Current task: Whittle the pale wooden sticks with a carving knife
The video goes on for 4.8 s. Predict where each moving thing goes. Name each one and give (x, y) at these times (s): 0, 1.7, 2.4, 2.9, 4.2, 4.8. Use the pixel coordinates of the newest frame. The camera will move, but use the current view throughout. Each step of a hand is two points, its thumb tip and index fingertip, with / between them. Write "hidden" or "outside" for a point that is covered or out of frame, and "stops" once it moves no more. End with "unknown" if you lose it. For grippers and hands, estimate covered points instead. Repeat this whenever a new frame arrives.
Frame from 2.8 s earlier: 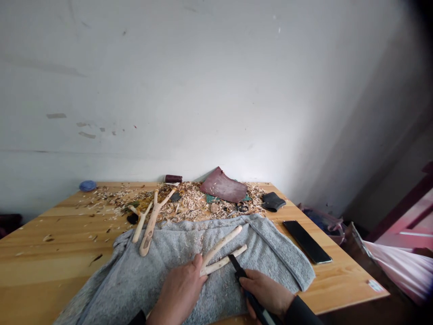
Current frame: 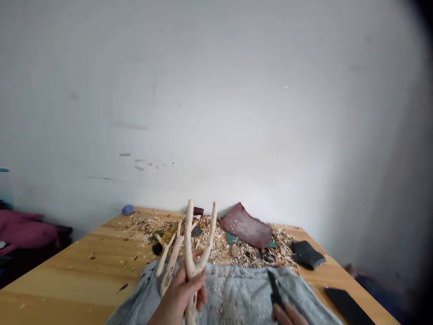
pale forked wooden stick: (194, 268) (194, 268) (194, 272) (194, 271) (203, 271) (205, 274)
black and blue carving knife: (277, 301) hidden (240, 256) (233, 257) (237, 270) (237, 272)
left hand: (205, 272)/(201, 255) (185, 237)/(208, 247) (201, 245)/(206, 252) (202, 246)/(208, 252) (215, 264)/(217, 266) (215, 274)/(220, 264)

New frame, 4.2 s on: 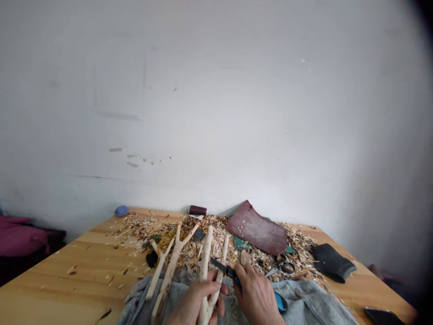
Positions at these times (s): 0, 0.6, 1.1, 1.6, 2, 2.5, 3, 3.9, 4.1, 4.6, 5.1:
black and blue carving knife: (248, 283) (248, 285) (248, 284) (263, 274) (251, 281) (250, 283) (255, 277) (253, 279) stops
left hand: (222, 282)/(223, 282) (222, 295)/(227, 278) (217, 290)/(223, 286) (216, 281)/(223, 279) (216, 285)/(222, 281) (216, 288)/(222, 284) (218, 286)/(223, 285) (219, 287)/(224, 286) (220, 291)/(225, 285) stops
right hand: (243, 281)/(236, 275) (243, 284)/(231, 274) (244, 282)/(234, 275) (257, 268)/(249, 264) (241, 276)/(235, 270) (240, 281)/(235, 273) (247, 273)/(239, 268) (245, 274)/(238, 272) (243, 279)/(236, 274) (245, 279)/(236, 272) (246, 276)/(239, 269)

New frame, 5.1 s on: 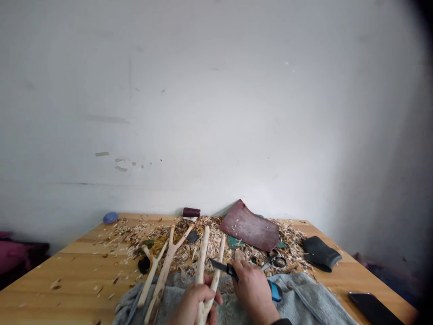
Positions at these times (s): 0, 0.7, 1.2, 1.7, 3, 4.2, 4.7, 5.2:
black and blue carving knife: (246, 278) (244, 280) (246, 281) (246, 280) (244, 280) (248, 279) (260, 272) (244, 277)
right hand: (239, 274)/(233, 268) (241, 277)/(230, 271) (242, 274)/(233, 268) (241, 276)/(232, 271) (243, 277)/(232, 272) (244, 273)/(232, 267) (257, 264)/(250, 261) (241, 276)/(231, 268)

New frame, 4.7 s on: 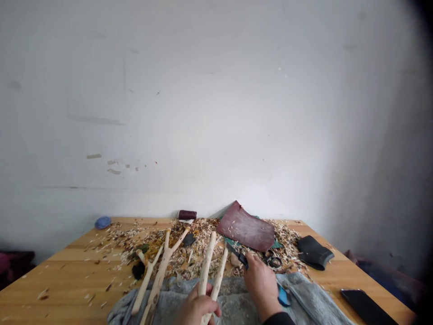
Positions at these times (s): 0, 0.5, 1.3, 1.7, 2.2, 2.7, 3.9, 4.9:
black and blue carving knife: (257, 274) (242, 280) (243, 278) (246, 278) (251, 273) stops
left hand: (215, 303)/(214, 295) (214, 288)/(214, 289) (213, 294)/(216, 294) stops
right hand: (255, 266)/(248, 263) (238, 278)/(228, 270) (237, 276)/(229, 271) (243, 273)/(232, 267) (250, 268)/(240, 259) (244, 273)/(236, 261) (245, 268)/(235, 259) (246, 272)/(237, 263)

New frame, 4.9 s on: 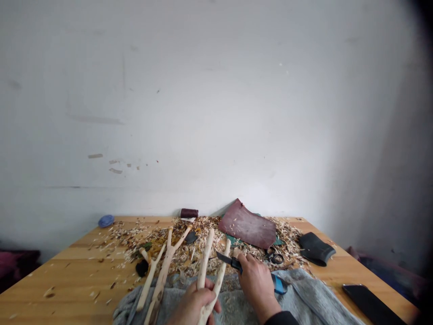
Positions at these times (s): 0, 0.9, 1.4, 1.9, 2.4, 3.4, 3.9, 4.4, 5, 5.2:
black and blue carving knife: (250, 271) (253, 266) (253, 269) (242, 276) (241, 276) (238, 276) (241, 276) stops
left hand: (215, 293)/(213, 293) (216, 291)/(215, 293) (212, 285)/(213, 287) (212, 286)/(214, 287) (214, 282)/(214, 286) (216, 272)/(214, 296) (223, 291)/(204, 257) (223, 298)/(211, 307) (214, 300)/(211, 307) (216, 302)/(212, 309)
right hand: (247, 268)/(238, 259) (255, 259)/(247, 258) (246, 265)/(240, 257) (241, 274)/(230, 267) (234, 274)/(228, 268) (233, 276)/(226, 271) (235, 275)/(228, 269) (237, 276)/(230, 269) (239, 274)/(230, 269) (241, 271)/(231, 268)

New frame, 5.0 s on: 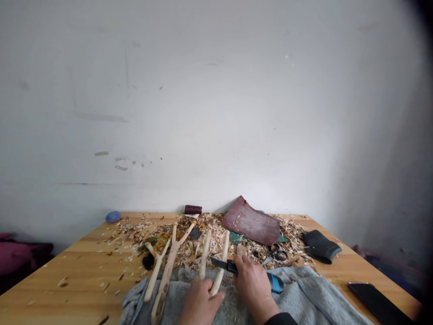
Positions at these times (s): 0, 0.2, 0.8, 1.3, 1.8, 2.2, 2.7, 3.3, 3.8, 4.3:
pale forked wooden stick: (210, 283) (210, 283) (207, 282) (207, 282) (208, 285) (211, 283) (211, 278) (219, 273) stops
black and blue carving knife: (246, 273) (247, 271) (251, 267) (245, 273) (251, 268) (254, 266) (257, 265) (245, 271) (243, 275) (244, 271)
left hand: (218, 294)/(216, 300) (220, 295)/(217, 302) (214, 292)/(212, 299) (214, 295)/(212, 298) (216, 298)/(213, 299) (218, 298)/(215, 298) (218, 282)/(215, 295) (218, 287)/(224, 283) (225, 280)/(225, 286) (224, 278)/(225, 290)
right hand: (243, 269)/(234, 264) (245, 267)/(235, 263) (245, 263)/(240, 257) (241, 268)/(233, 264) (248, 260)/(239, 253) (250, 259)/(242, 253) (249, 261)/(245, 254) (241, 269)/(233, 264) (238, 271)/(230, 267) (242, 265)/(233, 263)

